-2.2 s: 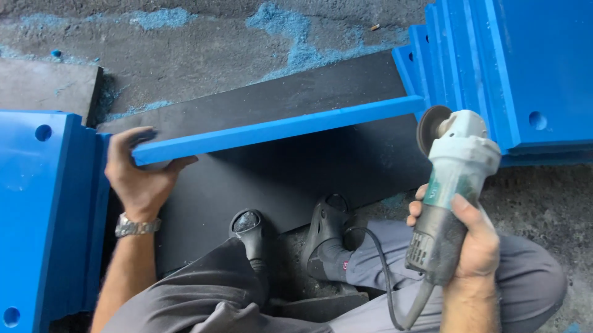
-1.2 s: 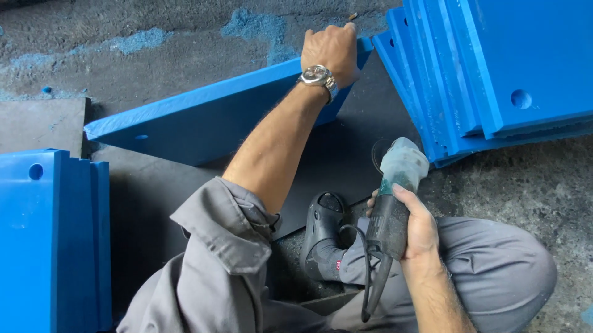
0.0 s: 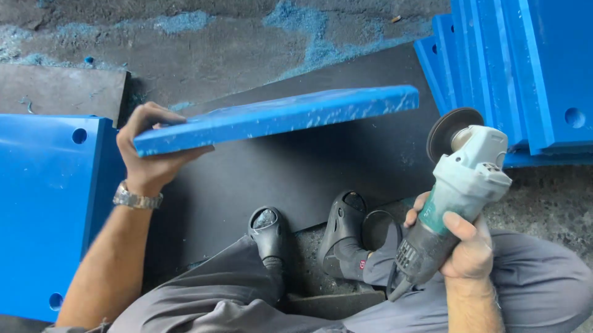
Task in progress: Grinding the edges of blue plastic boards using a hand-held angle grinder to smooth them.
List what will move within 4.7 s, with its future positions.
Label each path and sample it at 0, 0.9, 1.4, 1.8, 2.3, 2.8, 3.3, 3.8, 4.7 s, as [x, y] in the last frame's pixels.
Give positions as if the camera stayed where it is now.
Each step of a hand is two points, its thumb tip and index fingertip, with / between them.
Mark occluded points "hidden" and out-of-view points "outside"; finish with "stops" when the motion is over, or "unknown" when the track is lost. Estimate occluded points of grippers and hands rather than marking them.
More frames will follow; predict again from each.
blue plastic board: [276, 117] [276, 128] [271, 129] [272, 128] [275, 128] [269, 128] [259, 130] [253, 137] [251, 134]
angle grinder: [451, 199] [421, 197] [392, 197] [407, 201] [452, 212] [370, 203] [378, 214] [378, 217] [317, 213]
left hand: [207, 149]/[177, 124] [213, 173]/[185, 146] [210, 172]/[178, 146] [211, 171]/[177, 144] [210, 172]/[177, 143] [211, 173]/[177, 143] [211, 173]/[174, 144] [214, 175]/[177, 147] [223, 172]/[189, 151]
right hand: [445, 222]/[437, 185] [401, 217]/[410, 186] [371, 225]/[380, 198] [382, 226]/[391, 194] [434, 221]/[438, 185] [345, 231]/[361, 194] [348, 234]/[359, 201] [348, 238]/[359, 206] [295, 242]/[306, 203]

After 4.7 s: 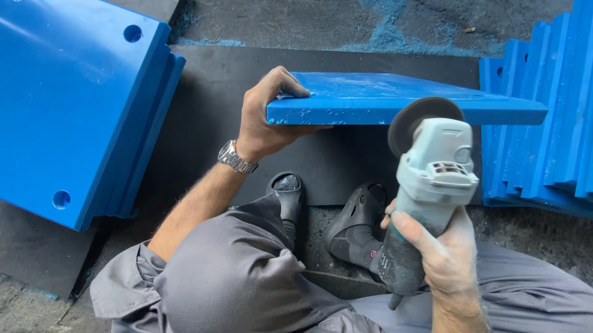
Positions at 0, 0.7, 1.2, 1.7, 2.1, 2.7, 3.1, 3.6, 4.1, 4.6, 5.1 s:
blue plastic board: [380, 94] [386, 95] [375, 93] [365, 98] [362, 97] [366, 99] [377, 99] [389, 105] [390, 110] [403, 62] [383, 21]
angle grinder: [426, 194] [361, 190] [374, 192] [351, 186] [363, 184] [379, 217] [345, 215] [532, 232] [544, 232] [543, 239] [523, 236]
left hand: [326, 125]/[305, 92] [320, 125]/[306, 101] [321, 124]/[303, 101] [316, 120]/[296, 90] [315, 119]/[295, 90] [318, 125]/[300, 96] [318, 128]/[302, 103] [322, 130]/[309, 102] [318, 130]/[305, 100] [351, 58]/[368, 26] [493, 46]/outside
right hand: [399, 216]/[407, 182] [343, 218]/[367, 173] [346, 215]/[367, 177] [320, 214]/[344, 170] [327, 215]/[350, 173] [357, 237]/[365, 196] [336, 234]/[338, 201] [533, 232]/[512, 207] [555, 234]/[519, 211] [555, 237]/[525, 220] [531, 230]/[508, 219]

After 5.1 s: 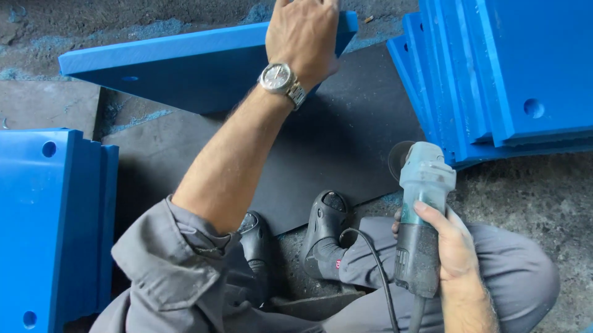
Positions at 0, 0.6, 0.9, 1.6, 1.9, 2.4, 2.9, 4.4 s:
blue plastic board: [218, 69] [263, 66] [251, 121] [257, 148] [256, 154] [264, 149] [260, 152] [248, 110]
angle grinder: [421, 213] [445, 223] [431, 226] [303, 244] [184, 260] [226, 243] [429, 200] [420, 225]
left hand: [327, 52]/[327, 4] [207, 48]/[180, 16] [162, 146]/[135, 126] [178, 179]/[148, 166] [181, 183]/[160, 172] [184, 183]/[161, 172] [182, 183]/[158, 171] [361, 86]/[358, 51]
right hand: [420, 205]/[408, 199] [437, 231]/[428, 198] [419, 251]/[421, 200] [287, 270]/[293, 230] [161, 286]/[188, 246] [205, 248]/[225, 228] [427, 192]/[416, 178] [418, 219]/[407, 212]

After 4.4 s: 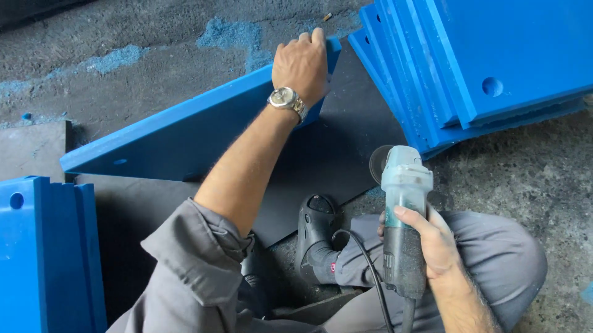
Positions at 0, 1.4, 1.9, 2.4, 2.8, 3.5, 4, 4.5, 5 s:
blue plastic board: [213, 125] [214, 98] [225, 150] [227, 155] [233, 155] [243, 158] [226, 114] [217, 65] [229, 60]
angle grinder: [404, 215] [397, 215] [349, 252] [175, 317] [305, 261] [346, 235] [502, 174] [541, 120] [352, 139]
left hand: [325, 81]/[315, 46] [133, 153]/[109, 120] [178, 200]/[149, 185] [180, 216]/[161, 200] [186, 211]/[163, 202] [183, 215]/[159, 202] [159, 158]/[97, 141] [180, 57]/[143, 7] [189, 57]/[144, 11]
right hand: [400, 210]/[390, 203] [392, 241]/[392, 197] [343, 291]/[345, 215] outside/[196, 283] [306, 275]/[309, 233] [344, 250]/[340, 217] [506, 196]/[492, 153] [455, 162]/[517, 103] [346, 163]/[364, 144]

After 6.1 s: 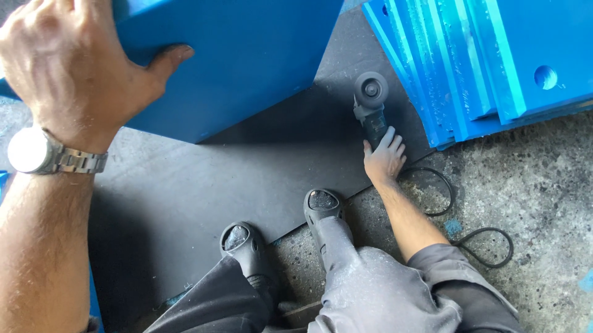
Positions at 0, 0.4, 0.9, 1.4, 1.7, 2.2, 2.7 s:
blue plastic board: [222, 56] [213, 57] [171, 100] [133, 171] [160, 209] [162, 208] [193, 200]
angle grinder: [372, 111] [353, 103] stops
left hand: [160, 58]/[100, 6] [168, 74]/[90, 14] [98, 156]/[11, 141] outside [58, 309]/[32, 314] [110, 315]/[125, 289] [84, 320]/[106, 285]
right hand: [364, 143]/[394, 126] [349, 136]/[376, 114] [289, 96]/[316, 52] [272, 100]/[253, 78] [276, 102]/[242, 97] [199, 86]/[191, 63] [249, 98]/[279, 97]

